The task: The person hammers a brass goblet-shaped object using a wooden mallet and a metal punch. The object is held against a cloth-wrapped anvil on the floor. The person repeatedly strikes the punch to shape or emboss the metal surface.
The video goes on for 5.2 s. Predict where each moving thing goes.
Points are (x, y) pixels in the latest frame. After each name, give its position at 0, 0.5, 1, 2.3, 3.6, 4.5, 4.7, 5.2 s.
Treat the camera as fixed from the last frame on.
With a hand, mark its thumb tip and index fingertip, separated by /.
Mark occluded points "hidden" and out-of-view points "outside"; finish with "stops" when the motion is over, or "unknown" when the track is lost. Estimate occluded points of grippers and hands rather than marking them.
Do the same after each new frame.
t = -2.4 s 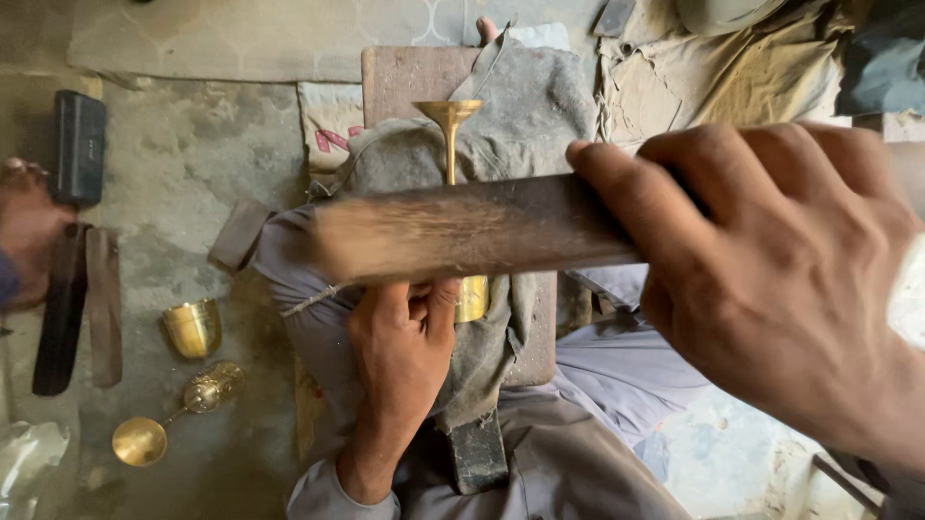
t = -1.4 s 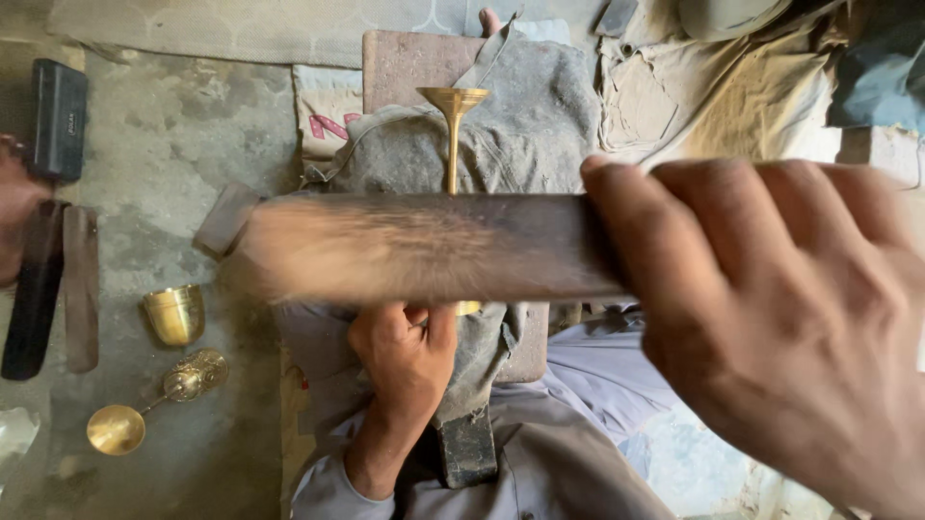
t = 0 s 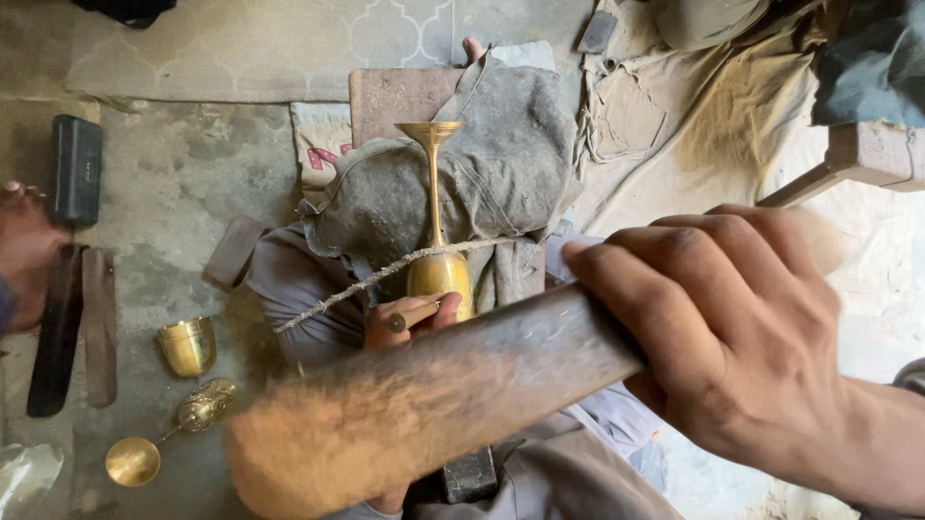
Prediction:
flat wooden mallet: (564, 344) (606, 308) (643, 294) (625, 166) (695, 222) (589, 209) (638, 200) (623, 220)
metal punch: (409, 316) hidden hidden (449, 262) (497, 255) (447, 273) (449, 274) (455, 277)
left hand: (446, 317)/(430, 308) (445, 313)/(423, 302) (452, 313)/(426, 302) (472, 287)/(450, 265) (490, 287)/(486, 246) (470, 296)/(446, 280) (472, 290)/(452, 274) (473, 290)/(450, 267)
right hand: (574, 281)/(571, 230) (614, 283)/(598, 234) (621, 283)/(614, 231) (625, 224)/(623, 188) (630, 294)/(643, 249) (631, 240)/(608, 207) (625, 228)/(641, 180) (651, 225)/(626, 188)

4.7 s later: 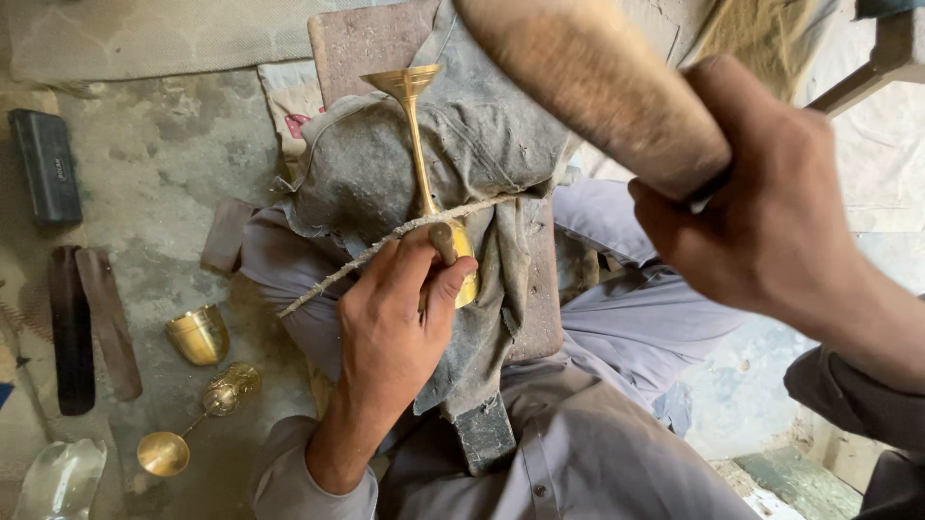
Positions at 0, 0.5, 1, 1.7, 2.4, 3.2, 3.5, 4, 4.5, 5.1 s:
flat wooden mallet: (658, 137) (640, 162) (628, 163) (610, 160) (669, 218) (631, 208) (700, 178) (701, 179) (678, 198) (677, 228)
metal punch: (445, 246) (452, 247) (451, 250) (447, 242) (477, 228) (509, 226) (512, 226) (514, 224) (475, 250) (424, 246)
left hand: (472, 261)/(448, 245) (474, 260)/(446, 237) (474, 259)/(448, 235) (474, 261)/(445, 229) (492, 261)/(478, 212) (493, 263)/(501, 217) (492, 263)/(500, 218) (492, 263)/(504, 214) (482, 283)/(471, 236) (449, 267)/(424, 241)
right hand: (643, 172)/(660, 112) (673, 164)/(641, 123) (648, 154)/(643, 110) (635, 169)/(634, 126) (621, 269)/(644, 246) (617, 245)/(645, 210) (619, 216)/(645, 204) (614, 235)/(630, 216) (629, 237)/(670, 216) (645, 251)/(685, 205)

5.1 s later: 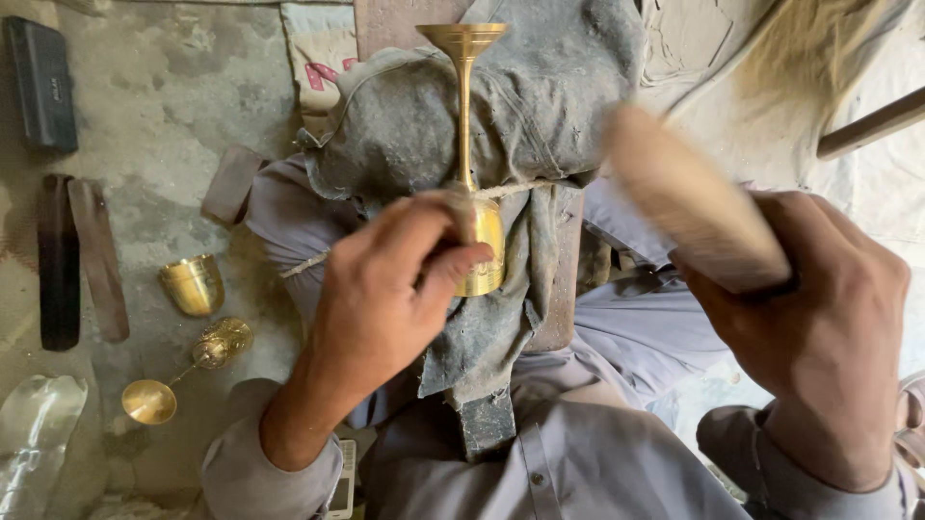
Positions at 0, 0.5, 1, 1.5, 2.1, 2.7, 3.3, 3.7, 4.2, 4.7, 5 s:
flat wooden mallet: (730, 238) (793, 202) (765, 176) (805, 124) (763, 212) (680, 256) (646, 311) (728, 281) (655, 308) (803, 295) (791, 311)
metal punch: (462, 224) (507, 224) (508, 215) (513, 213) (528, 185) (571, 217) (570, 269) (572, 233) (566, 269) (566, 238) (572, 257)
left hand: (486, 250)/(463, 219) (511, 262)/(503, 209) (514, 253)/(505, 198) (510, 260)/(502, 204) (530, 226)/(525, 183) (524, 235)/(552, 210) (507, 254)/(548, 252) (518, 251)/(579, 211) (515, 257)/(555, 253) (505, 254)/(563, 219) (525, 249)/(549, 243)
right hand: (690, 258)/(744, 215) (725, 279)/(789, 183) (747, 204)/(786, 143) (716, 223)/(779, 119) (711, 264)/(753, 216) (690, 300)/(712, 253) (642, 330)/(677, 289) (669, 315)/(724, 278) (657, 328)/(689, 294) (683, 325)/(759, 282) (685, 320)/(783, 281)

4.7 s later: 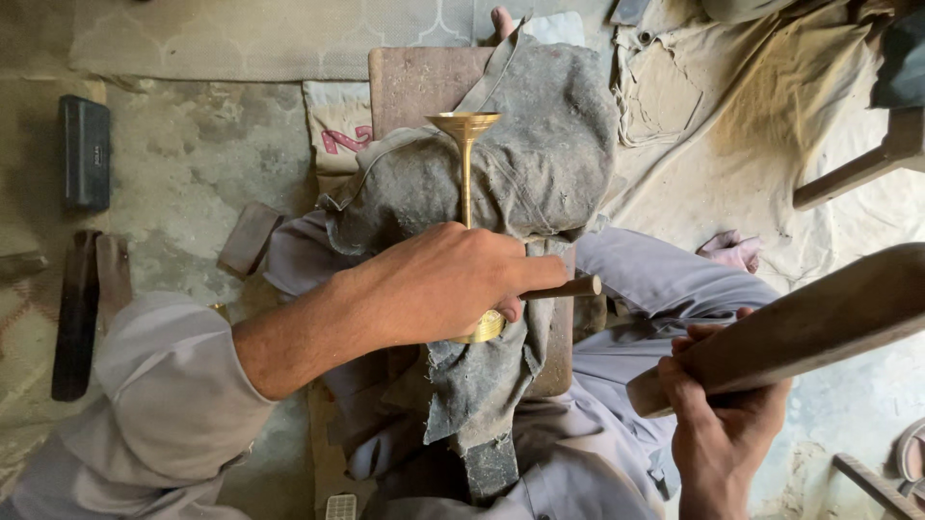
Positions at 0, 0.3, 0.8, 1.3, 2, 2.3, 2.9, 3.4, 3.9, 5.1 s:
flat wooden mallet: (781, 339) (769, 355) (771, 407) (809, 376) (681, 335) (681, 345) (688, 347) (700, 378) (677, 340) (660, 274)
metal punch: (558, 289) (564, 307) (563, 327) (552, 298) (554, 317) (536, 314) (419, 318) (348, 321) (493, 195) (535, 222)
left hand: (503, 303)/(555, 272) (521, 299)/(543, 294) (515, 312)/(546, 311) (502, 295)/(534, 287) (508, 305)/(564, 304) (490, 311)/(541, 302) (407, 280)/(413, 253) (367, 334)/(360, 320) (508, 216)/(480, 183) (527, 254)/(526, 207)
right hand: (673, 369)/(741, 327) (673, 364)/(760, 327) (668, 380)/(771, 374) (683, 376)/(782, 350) (676, 374)/(701, 325) (672, 363)/(697, 339) (666, 368)/(703, 333) (674, 372)/(687, 366) (641, 353)/(662, 327) (665, 299)/(663, 252)

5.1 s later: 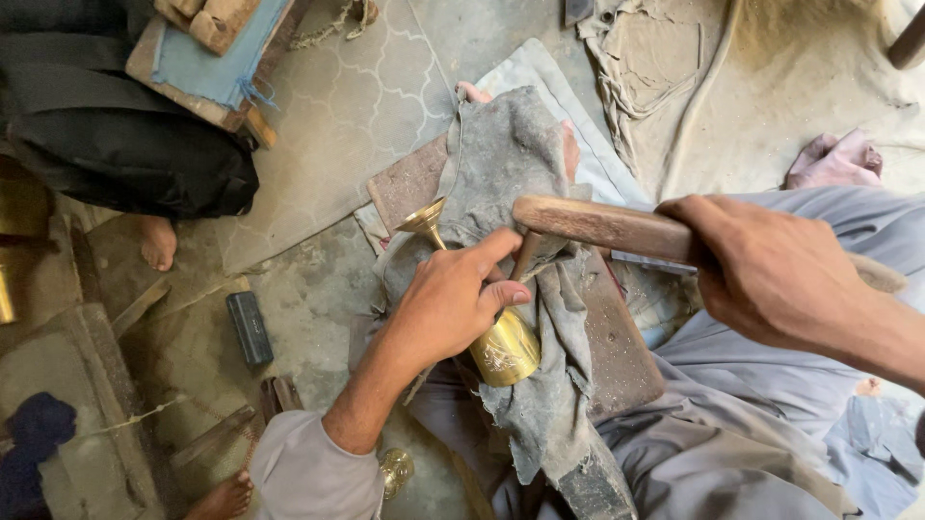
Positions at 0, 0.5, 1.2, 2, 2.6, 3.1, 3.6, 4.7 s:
flat wooden mallet: (694, 241) (704, 245) (692, 272) (687, 242) (682, 213) (674, 186) (650, 187) (750, 226)
metal punch: (523, 259) (533, 266) (522, 280) (513, 287) (506, 290) (489, 289) (474, 299) (514, 321)
left hand: (528, 288)/(511, 249) (531, 297)/(528, 258) (521, 310)/(519, 261) (513, 312)/(509, 271) (500, 312)/(503, 276) (499, 317)/(484, 286) (488, 321)/(470, 290) (519, 341)/(518, 299)
right hand: (711, 265)/(687, 219) (692, 291)/(706, 239) (711, 299)/(688, 239) (714, 268)/(678, 206) (713, 235)/(671, 181) (688, 212)/(654, 157) (690, 179)/(632, 157) (707, 258)/(717, 206)

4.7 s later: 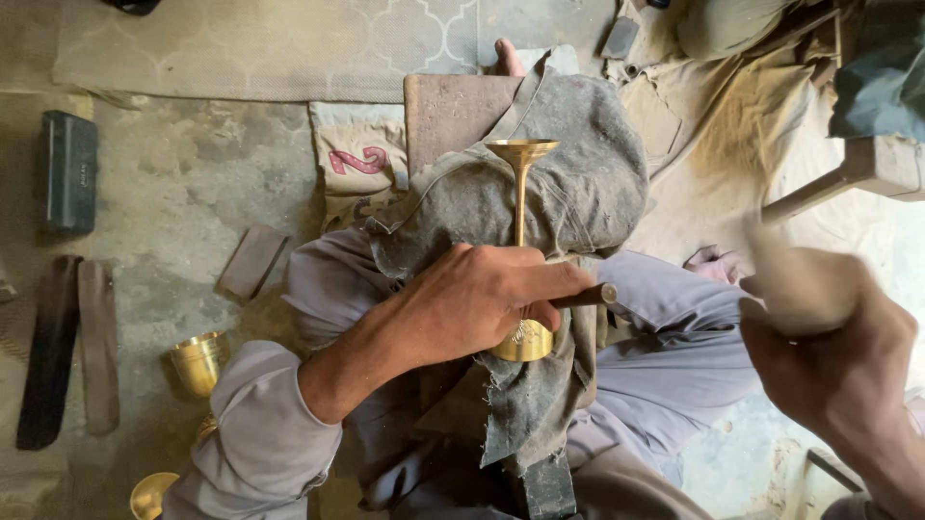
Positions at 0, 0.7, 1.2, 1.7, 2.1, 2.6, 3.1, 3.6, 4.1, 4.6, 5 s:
flat wooden mallet: (802, 289) (755, 280) (752, 248) (655, 259) (575, 254) (694, 233) (838, 207) (805, 227) (743, 265) (741, 233) (731, 216)
metal punch: (575, 298) (575, 300) (545, 289) (525, 281) (534, 263) (566, 276) (560, 274) (572, 277) (559, 291) (544, 289) (544, 285)
left hand: (563, 319)/(601, 277) (553, 310)/(596, 284) (537, 311)/(557, 275) (533, 309)/(535, 265) (550, 294)/(531, 252) (563, 305)/(571, 254) (568, 308)/(564, 251) (570, 310)/(573, 257) (561, 307)/(579, 252) (553, 315)/(543, 278) (550, 315)/(548, 267)
right hand: (746, 303)/(781, 263) (771, 285)/(772, 252) (738, 258)/(747, 218) (644, 271)/(645, 225) (541, 317)/(537, 281) (716, 262)/(712, 218) (739, 273)/(765, 232) (757, 277)/(771, 231) (781, 278)/(761, 227) (722, 241)/(731, 196) (673, 263)/(676, 214)

